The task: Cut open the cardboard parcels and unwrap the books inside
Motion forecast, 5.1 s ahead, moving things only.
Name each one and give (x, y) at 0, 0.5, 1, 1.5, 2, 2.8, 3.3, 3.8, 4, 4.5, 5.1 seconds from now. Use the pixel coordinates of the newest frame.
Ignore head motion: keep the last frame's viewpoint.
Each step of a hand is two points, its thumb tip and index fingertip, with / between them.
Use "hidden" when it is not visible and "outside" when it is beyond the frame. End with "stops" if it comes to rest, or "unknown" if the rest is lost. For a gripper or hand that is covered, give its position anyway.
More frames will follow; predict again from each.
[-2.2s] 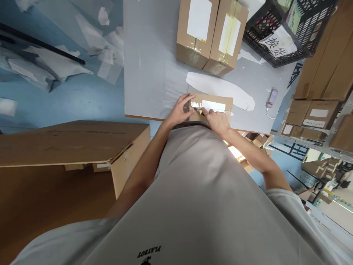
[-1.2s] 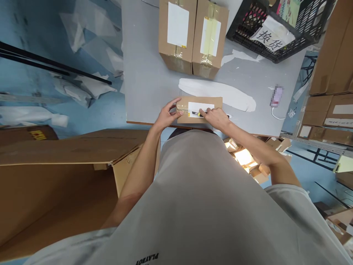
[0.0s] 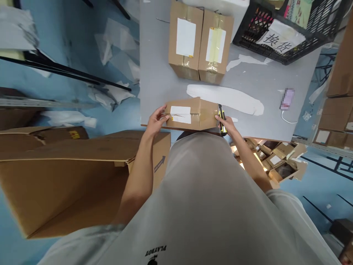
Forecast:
small cardboard parcel: (193, 115) (210, 112) (210, 112) (211, 111) (211, 113) (209, 112) (207, 111) (207, 110) (212, 110) stops
yellow and black utility knife: (222, 120) (232, 109) (211, 117) (198, 120) (196, 125) (229, 116) (228, 117) (231, 115) (232, 115) (229, 112) (229, 121)
left hand: (169, 116)/(166, 106) (193, 113)/(196, 104) (196, 104)/(197, 100) (197, 103)/(197, 100) (196, 104)/(198, 102) (193, 112)/(195, 98) (197, 112)/(197, 106) (194, 109)/(193, 99) (213, 109)/(213, 94) (225, 114)/(228, 103) (225, 114)/(228, 106)
right hand: (212, 114)/(217, 119) (225, 110)/(228, 114) (210, 121)/(210, 113) (198, 123)/(200, 114) (197, 132)/(200, 124) (224, 117)/(229, 110) (225, 117)/(225, 111) unknown

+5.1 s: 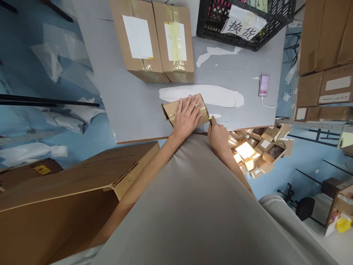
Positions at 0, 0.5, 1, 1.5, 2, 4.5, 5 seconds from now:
yellow and black utility knife: (210, 120) (220, 111) (220, 112) (220, 114) (220, 117) (207, 108) (205, 111)
left hand: (203, 114)/(205, 104) (170, 110)/(159, 95) (175, 116)/(164, 101) (174, 116)/(164, 100) (168, 115)/(160, 100) (158, 109)/(159, 114) (156, 103)/(157, 107)
right hand: (209, 125)/(211, 117) (219, 115)/(222, 111) (204, 106)/(202, 103) (208, 111)/(203, 105) (202, 112)/(199, 108) (208, 113)/(206, 111) (204, 114)/(203, 111)

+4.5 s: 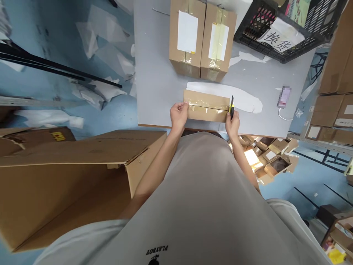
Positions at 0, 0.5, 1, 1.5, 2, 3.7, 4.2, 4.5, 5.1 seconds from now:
small cardboard parcel: (206, 107) (205, 105) (202, 106) (202, 107) (203, 104) (217, 104) (213, 107) (222, 110) (199, 106)
yellow and black utility knife: (232, 108) (229, 110) (239, 109) (236, 116) stops
left hand: (187, 100)/(186, 106) (186, 95)/(185, 98) (184, 105)/(179, 100) (187, 111)/(174, 95) (188, 122)/(178, 108) (204, 104)/(200, 99) (187, 100)/(188, 102) (202, 103)/(202, 107) (179, 108)/(175, 102)
right hand: (230, 113)/(228, 111) (227, 113)/(225, 110) (235, 112)/(234, 107) (219, 111)/(221, 101) (225, 83)/(227, 96) (236, 106)/(225, 115) (230, 109)/(225, 111) (245, 113)/(238, 113) (224, 105)/(221, 106)

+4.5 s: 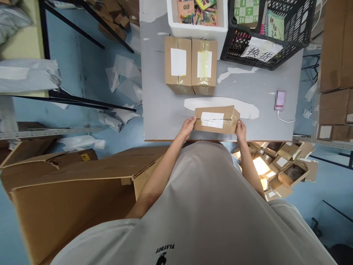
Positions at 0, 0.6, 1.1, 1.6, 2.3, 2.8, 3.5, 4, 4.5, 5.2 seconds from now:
small cardboard parcel: (216, 119) (194, 118) (194, 120) (198, 121) (199, 120) (195, 120) (197, 120) (200, 123) (201, 120) (201, 119)
left hand: (196, 115)/(198, 118) (176, 121)/(173, 117) (179, 124)/(174, 116) (183, 125)/(178, 120) (194, 123)/(193, 109) (193, 119)/(194, 113) (193, 112)/(192, 112) (192, 112)/(191, 116) (190, 101)/(192, 103) (181, 127)/(167, 110)
right hand: (239, 119)/(233, 120) (217, 114)/(216, 115) (208, 118)/(211, 115) (210, 114)/(213, 118) (202, 120)/(207, 120) (199, 117)/(204, 120) (203, 117)/(205, 111) (216, 114)/(215, 115) (223, 144)/(216, 137) (228, 123)/(228, 120)

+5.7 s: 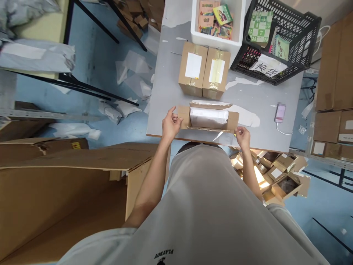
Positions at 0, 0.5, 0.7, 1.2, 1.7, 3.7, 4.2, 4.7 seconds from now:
small cardboard parcel: (208, 119) (211, 116) (212, 118) (213, 122) hidden hidden (202, 100) (202, 100)
stack of white picture frames: (209, 117) (215, 113) (215, 114) (214, 119) (206, 104) (204, 103) (222, 125) (227, 102)
white foam wrapping sheet: (209, 117) (216, 113) (216, 114) (216, 119) (211, 102) (250, 106) (229, 122) (245, 101)
left hand: (181, 119)/(175, 107) (205, 117)/(208, 109) (204, 121)/(208, 110) (202, 121)/(205, 116) (197, 99)/(193, 97) (192, 100)/(192, 103) (209, 113)/(211, 115) (215, 109)/(211, 112)
right hand: (236, 129)/(236, 128) (221, 126)/(218, 124) (223, 130)/(223, 122) (222, 128)/(226, 120) (233, 112)/(230, 103) (255, 107)/(250, 104) unknown

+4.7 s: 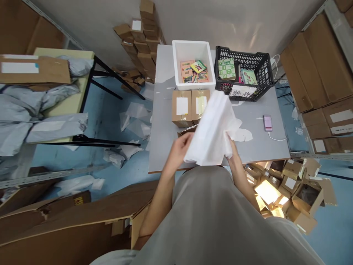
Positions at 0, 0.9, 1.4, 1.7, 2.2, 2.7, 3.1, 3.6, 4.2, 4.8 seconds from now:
stack of white picture frames: (210, 130) (199, 138) (200, 138) (200, 139) (201, 139) (187, 135) (195, 134) (210, 127) (202, 134) (218, 125)
white foam wrapping sheet: (220, 129) hidden hidden hidden (218, 130) (232, 127) (245, 135) stops
white foam wrapping sheet: hidden hidden hidden hidden (194, 146) (186, 139) (194, 138) (198, 133) (192, 136) (186, 138)
left hand: (201, 139)/(199, 141) (190, 138)/(194, 137) unknown

